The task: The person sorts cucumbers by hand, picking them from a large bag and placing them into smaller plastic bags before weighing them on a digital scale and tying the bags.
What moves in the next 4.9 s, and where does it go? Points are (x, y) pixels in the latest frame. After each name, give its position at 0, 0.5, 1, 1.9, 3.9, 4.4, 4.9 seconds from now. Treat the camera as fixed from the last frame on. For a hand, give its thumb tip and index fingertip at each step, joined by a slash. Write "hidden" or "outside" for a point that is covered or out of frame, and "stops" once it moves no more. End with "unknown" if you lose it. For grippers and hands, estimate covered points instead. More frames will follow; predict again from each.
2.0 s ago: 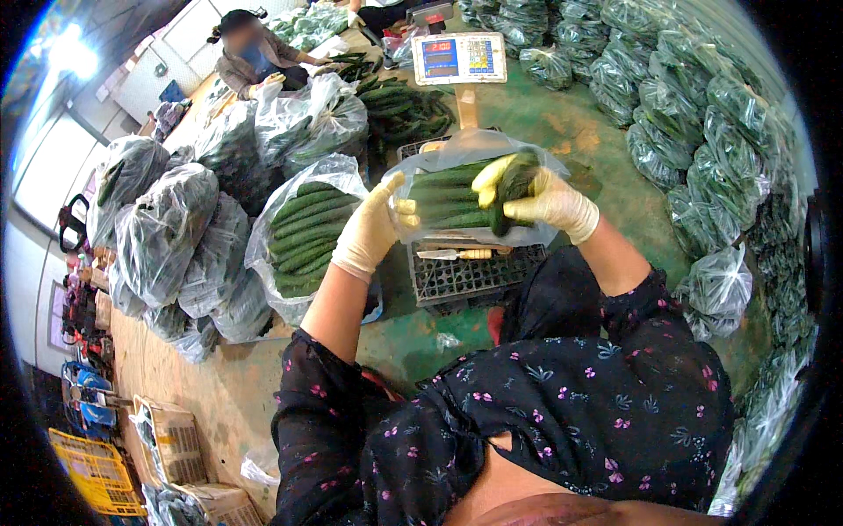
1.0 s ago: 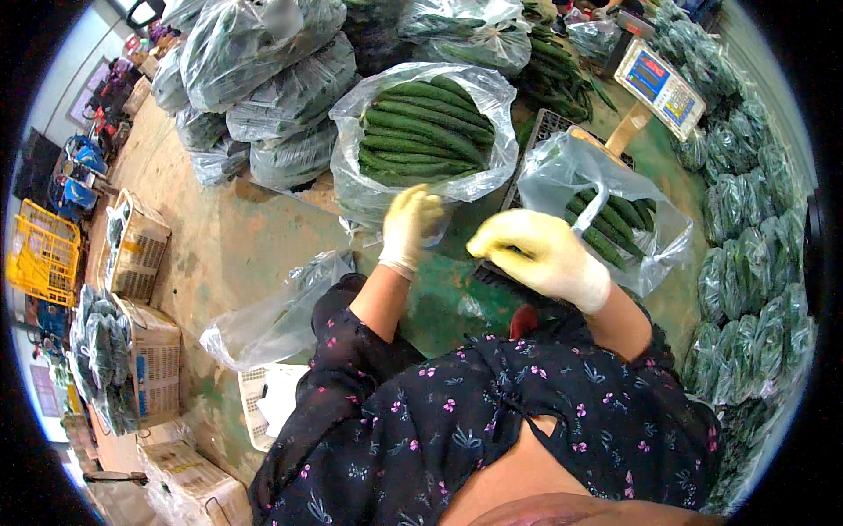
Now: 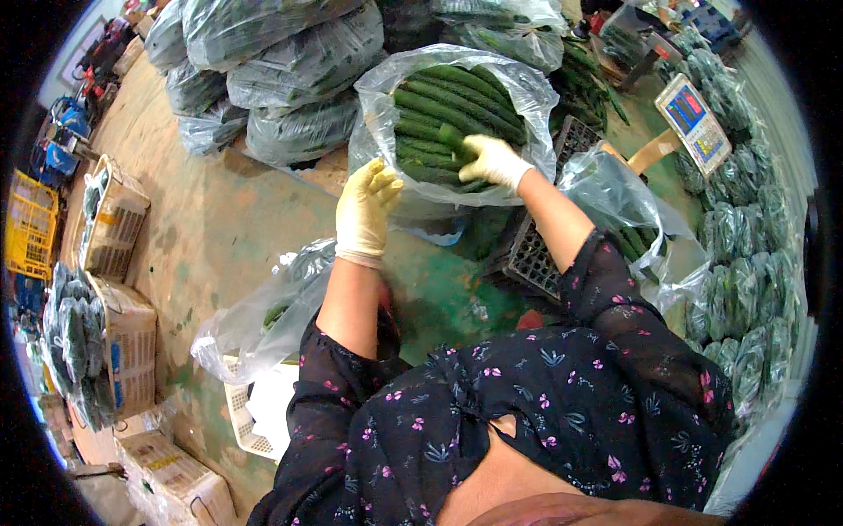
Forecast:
small clear bag of cucumbers: (630, 226) (630, 226) (660, 243) (645, 236) (652, 441) (667, 430) (660, 425)
long green cucumber: (460, 145) (730, 269) (645, 239) (657, 233) hidden hidden hidden
left hand: (367, 167)/(381, 163) (498, 224)/(487, 197) (623, 191)/(627, 182) (616, 206)/(611, 195) (705, 406)/(703, 398) (738, 383)/(716, 402) (710, 379)/(730, 380)
right hand: (465, 172)/(459, 149) (739, 275)/(740, 222) (638, 252)/(638, 222) (668, 262)/(708, 244) (719, 447)/(725, 442) (723, 428)/(737, 397) (737, 351)/(728, 325)

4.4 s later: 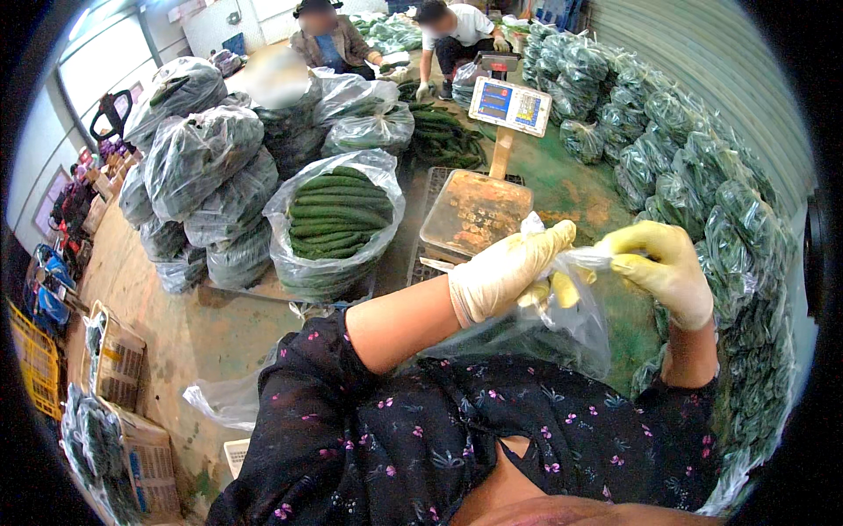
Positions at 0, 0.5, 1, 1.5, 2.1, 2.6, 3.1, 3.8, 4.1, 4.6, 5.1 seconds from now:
small clear bag of cucumbers: (533, 331) (524, 334) (518, 327) (530, 326) (536, 343) (546, 336) (591, 358) (602, 394) (623, 432) hidden hidden
left hand: (577, 239)/(588, 277) (550, 262)/(574, 246) (519, 290)/(493, 279) (487, 267)/(492, 289) (527, 289)/(537, 305) (519, 273)/(518, 266) (525, 306)/(504, 328) (516, 276)/(509, 295) (468, 263)/(467, 282) (332, 304)/(344, 303) (266, 499)/(272, 498)
right hand: (605, 288)/(602, 252) (550, 218)/(519, 209) (562, 222)/(557, 207) (587, 273)/(575, 258) (535, 320)/(536, 299) (514, 248)/(497, 243) (513, 330)/(514, 292) (612, 370)/(606, 373) (652, 406)/(651, 406) (550, 261)/(541, 256) (412, 296)/(398, 287)

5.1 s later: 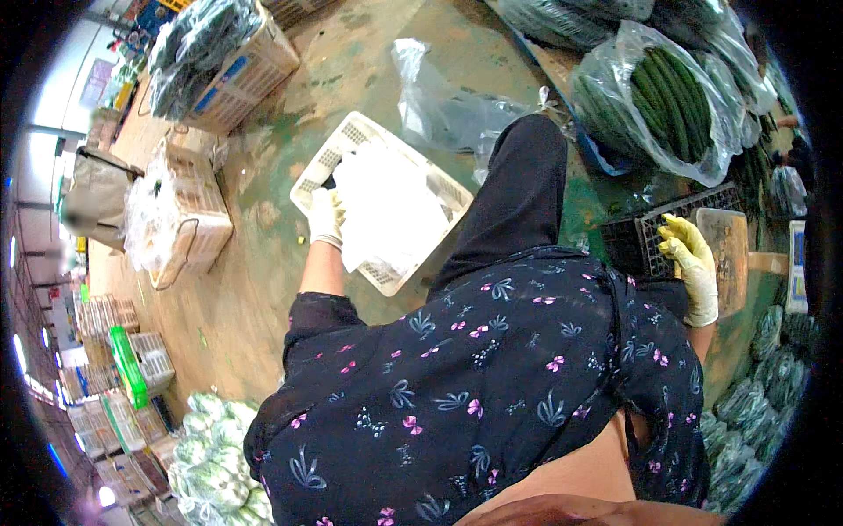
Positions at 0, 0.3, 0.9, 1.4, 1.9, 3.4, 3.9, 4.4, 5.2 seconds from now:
thin translucent plastic bag: (382, 204) (360, 215) (354, 224) (433, 147) (489, 175) (664, 258) (597, 188) (698, 249) (679, 223)
spare whitish plastic bags: (382, 210) (357, 222) (350, 229) (428, 143) (483, 178) (662, 254) (553, 169) (545, 111) (385, 207)
left hand: (332, 188)/(337, 192) (379, 208)/(352, 199) (371, 236)/(350, 216) (468, 193)/(454, 197) (438, 218)/(435, 217) (620, 171)/(624, 176) (623, 216)/(630, 206) (450, 41)/(473, 41) (367, 248)/(354, 249)
right hand: (673, 239)/(670, 217) (658, 219)/(655, 195) (618, 203)/(610, 176) (480, 204)/(473, 179) (506, 205)/(504, 200) (734, 317)/(729, 313) (616, 228)/(623, 218) (729, 301)/(726, 306) (730, 237)/(715, 215)

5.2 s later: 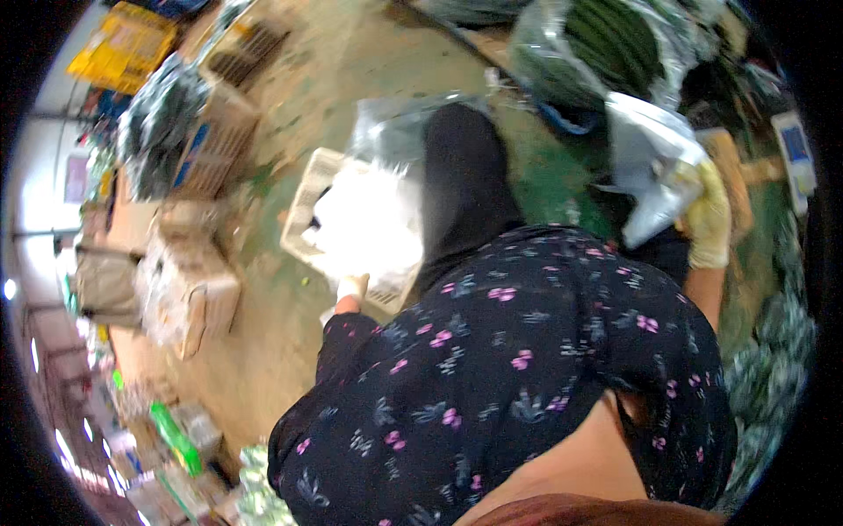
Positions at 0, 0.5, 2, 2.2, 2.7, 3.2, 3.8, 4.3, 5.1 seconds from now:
thin translucent plastic bag: (652, 164) (607, 155) (615, 152) (603, 158) (623, 154) (623, 222) (573, 147) (553, 194) (569, 149)
spare whitish plastic bags: (373, 230) (383, 153) hidden hidden hidden hidden hidden hidden hidden
left hand: (365, 273)/(354, 276) (442, 181)/(425, 190) (589, 100)/(595, 102) (615, 146)/(613, 150) (561, 111)/(568, 125) (642, 187)/(642, 177) (494, 222)/(507, 221) (535, 111)/(568, 128) (605, 101)/(615, 121)
right hand: (707, 161)/(685, 144) (649, 141)/(645, 145) (684, 182)/(678, 182) (650, 183)/(648, 180) (700, 189)/(701, 195) (638, 196)/(655, 143) (633, 209)/(630, 191) (594, 245)/(586, 217) (622, 74)/(648, 58)

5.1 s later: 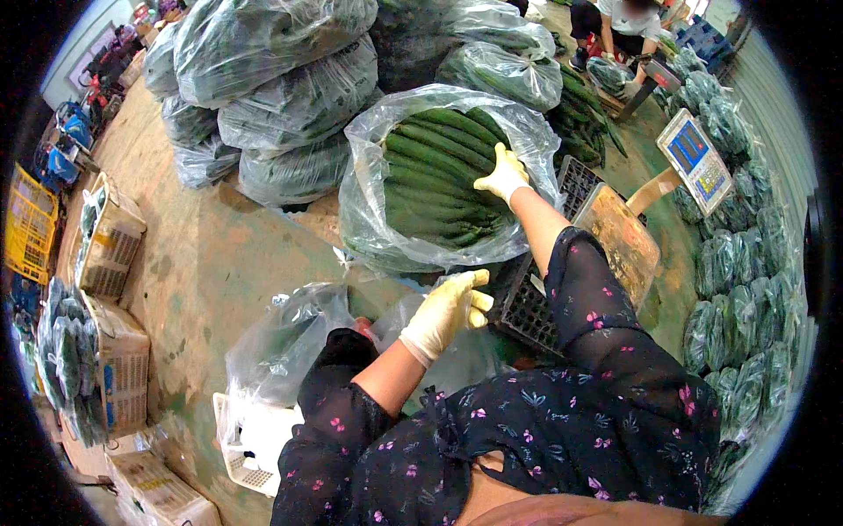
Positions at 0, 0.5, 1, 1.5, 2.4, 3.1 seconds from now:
thin translucent plastic bag: (448, 348) (430, 337) (428, 340) (446, 359) (456, 486) (436, 352)
handful of green cucumbers: (454, 142) (448, 151) (443, 151) (500, 236) (426, 316) (426, 346)
left hand: (470, 275)/(488, 278) (473, 279)/(489, 282) (468, 276)/(484, 278) (446, 261)/(458, 256) (241, 465)/(414, 349) (365, 291)/(386, 304)
right hand: (477, 185)/(500, 147) (473, 204)/(492, 150) (470, 191)/(481, 152) (536, 274)/(496, 268) (462, 388)/(455, 323) (514, 381)/(509, 353)

